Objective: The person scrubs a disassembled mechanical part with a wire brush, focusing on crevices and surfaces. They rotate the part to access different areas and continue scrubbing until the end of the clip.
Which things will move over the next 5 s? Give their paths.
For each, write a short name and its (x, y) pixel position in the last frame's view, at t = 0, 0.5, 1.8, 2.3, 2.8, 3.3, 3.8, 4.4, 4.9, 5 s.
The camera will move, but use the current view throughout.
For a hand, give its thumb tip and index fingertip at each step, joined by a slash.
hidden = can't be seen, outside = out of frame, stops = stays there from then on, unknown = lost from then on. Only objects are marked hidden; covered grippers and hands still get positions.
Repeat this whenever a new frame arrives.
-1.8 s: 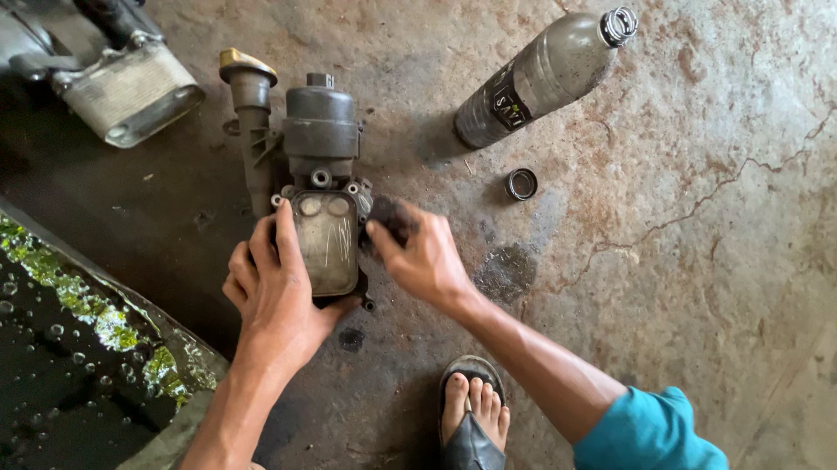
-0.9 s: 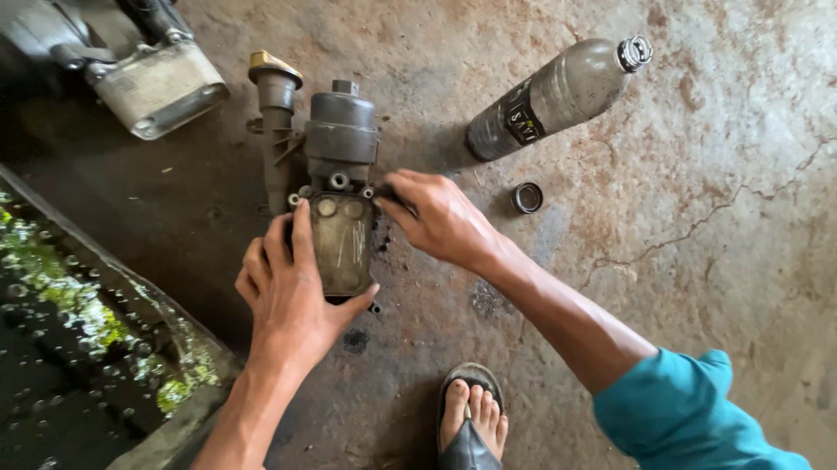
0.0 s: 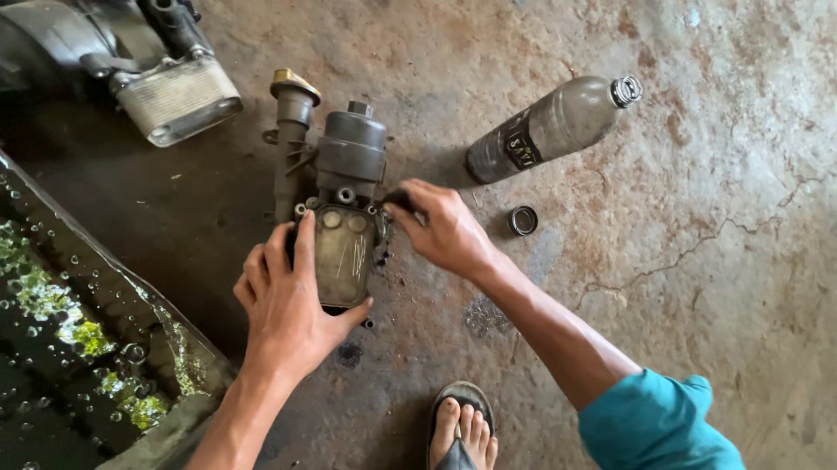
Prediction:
small flat black scrubbing tool: (400, 202) (416, 199) (400, 189) (402, 201) (404, 212) (421, 157) (377, 163) (414, 192) stops
left hand: (367, 312)/(307, 213) (366, 312)/(306, 209) (366, 313)/(308, 210) (367, 317)/(308, 213) (367, 315)/(308, 211) (372, 313)/(310, 214) (369, 312)/(311, 210) (310, 308)/(304, 193) (349, 257)/(300, 188) (346, 255)/(301, 187)
right hand: (393, 221)/(398, 212) (399, 209)/(404, 214) (389, 202)/(387, 200) (391, 216)/(389, 206) (397, 222)/(394, 222) (416, 160)/(410, 159) (370, 163)/(369, 161) (410, 202)/(397, 179) (398, 211)/(381, 179) (396, 220)/(382, 183)

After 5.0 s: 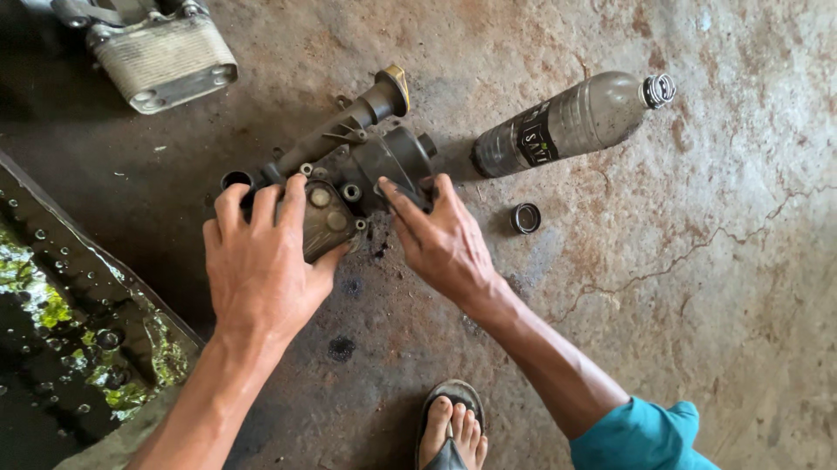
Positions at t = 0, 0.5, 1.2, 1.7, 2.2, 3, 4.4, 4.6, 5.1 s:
small flat black scrubbing tool: (418, 193) (404, 194) (419, 208) (406, 193) (389, 183) (389, 163) (393, 156) (386, 164) (402, 184)
left hand: (341, 256)/(298, 179) (349, 257)/(303, 190) (352, 262)/(298, 186) (346, 254)/(300, 180) (347, 253)/(301, 182) (349, 257)/(299, 198) stops
right hand: (395, 221)/(385, 182) (394, 215)/(397, 181) (391, 205)/(388, 171) (390, 210)/(390, 181) (379, 214)/(380, 185) (384, 193)/(394, 179) (388, 175)/(390, 155) (395, 187)/(397, 170) (405, 209)/(391, 188)

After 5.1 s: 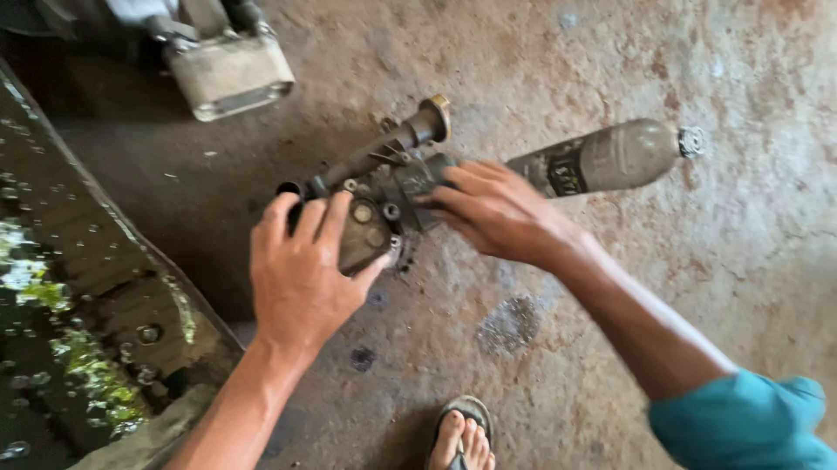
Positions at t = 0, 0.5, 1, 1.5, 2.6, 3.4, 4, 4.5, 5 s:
oil filter housing with cooler and filler neck: (375, 206) (364, 196) (365, 212) (379, 216) (390, 219) stops
small flat black scrubbing tool: (437, 196) (467, 179) (426, 180) (429, 177) (453, 166) (411, 157) (382, 145) (371, 133) (393, 165)
left hand: (385, 261)/(344, 200) (387, 251)/(324, 199) (404, 287)/(327, 204) (439, 302)/(351, 223) (428, 313)/(357, 215) (416, 309)/(366, 204) (419, 303)/(367, 198) (419, 305)/(363, 198) (418, 306)/(358, 204)
right hand: (438, 219)/(427, 198) (465, 189)/(463, 176) (422, 179)/(414, 176) (425, 176)/(426, 179) (441, 166)/(443, 166) (408, 171)/(418, 159) (388, 162)/(395, 156) (377, 156)/(393, 149) (395, 182)/(391, 171)

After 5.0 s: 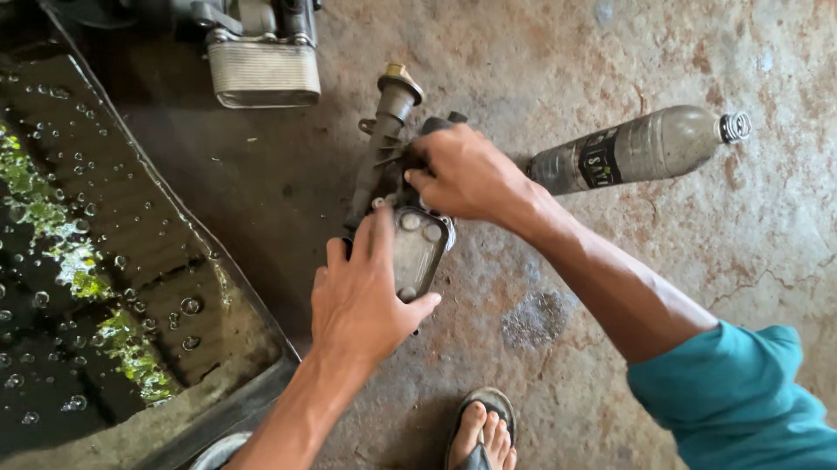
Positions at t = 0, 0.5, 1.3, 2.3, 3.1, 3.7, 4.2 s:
small flat black scrubbing tool: (413, 162) (423, 167) (440, 204) (445, 208) (456, 208) (451, 207) (421, 293)
left hand: (433, 301)/(377, 199) (434, 297)/(377, 227) (413, 317)/(352, 245) (403, 309)/(356, 245) (399, 305)/(349, 241) stops
right hand: (414, 178)/(412, 167) (409, 189)/(414, 181) (446, 201)/(448, 221) (438, 217)/(440, 221) (455, 219)/(451, 212) (453, 225)/(453, 212) (427, 293)/(435, 293)

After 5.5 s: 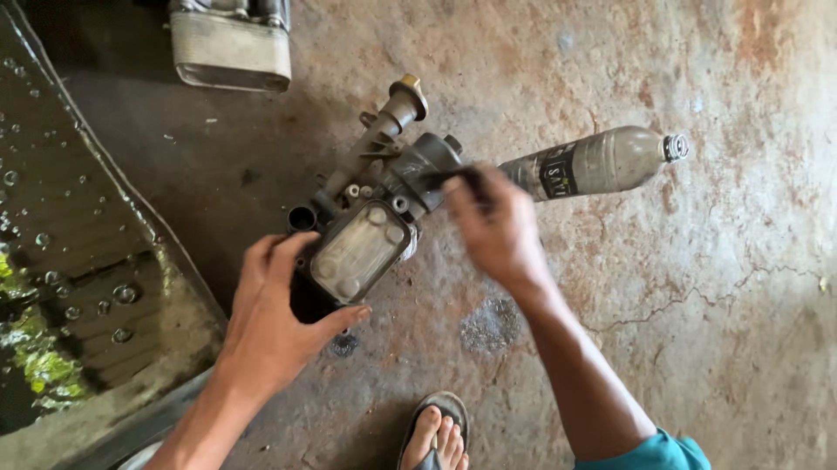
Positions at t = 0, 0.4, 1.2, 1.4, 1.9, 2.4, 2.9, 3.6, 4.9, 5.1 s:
oil filter housing with cooler and filler neck: (381, 205) (381, 206) (400, 203) (406, 208) (400, 225) (391, 249) (386, 275) (392, 286) (364, 300) (370, 295)
small flat black scrubbing tool: (460, 180) (465, 140) (471, 152) (483, 161) (479, 166) (463, 212) (498, 218) (485, 325) (402, 280) (393, 263)
left hand: (360, 316)/(305, 232) (353, 232)/(304, 186) (412, 244)/(346, 195) (415, 249)/(356, 192) (381, 287)/(361, 206) (387, 320)/(349, 237) (383, 339)/(256, 248) (349, 297)/(347, 232) (361, 328)/(260, 225) (372, 332)/(264, 225)
right hand: (451, 190)/(444, 187) (459, 142)/(457, 142) (464, 160)/(464, 154) (465, 165)/(467, 161) (475, 169)/(469, 181) (454, 203)/(451, 210) (499, 215)/(500, 214) (480, 327)/(474, 316) (386, 303)/(388, 260) (383, 293)/(383, 250)

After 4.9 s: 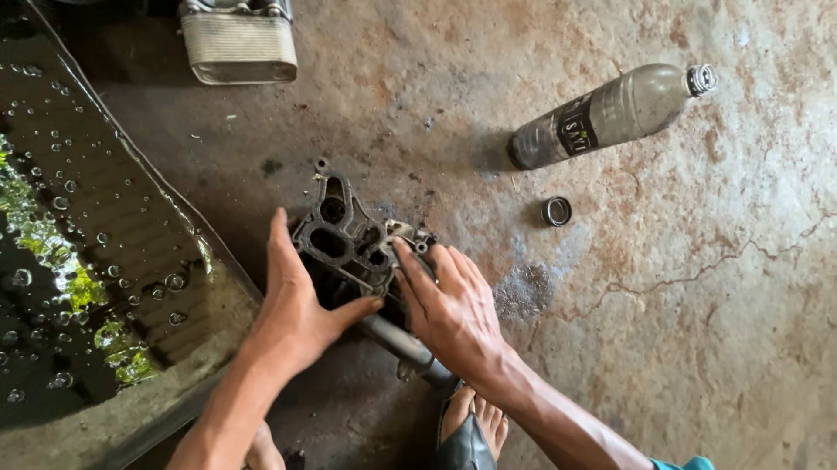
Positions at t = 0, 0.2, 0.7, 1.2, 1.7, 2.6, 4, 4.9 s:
small flat black scrubbing tool: (416, 258) (405, 242) (397, 262) (369, 266) (367, 256) (367, 229) (341, 192) (374, 176)
left hand: (381, 308)/(280, 213) (391, 312)/(283, 213) (389, 312)/(287, 200) (386, 315)/(305, 202) (386, 313)/(302, 202) (384, 319)/(299, 202) (346, 272)/(332, 205) (346, 270)/(335, 213)
right hand: (402, 282)/(400, 239) (397, 272)/(394, 229) (395, 292)/(380, 249) (376, 294)/(353, 246) (373, 291)/(341, 242) (368, 231)/(368, 205) (341, 198)/(345, 188) (372, 198)/(367, 186)

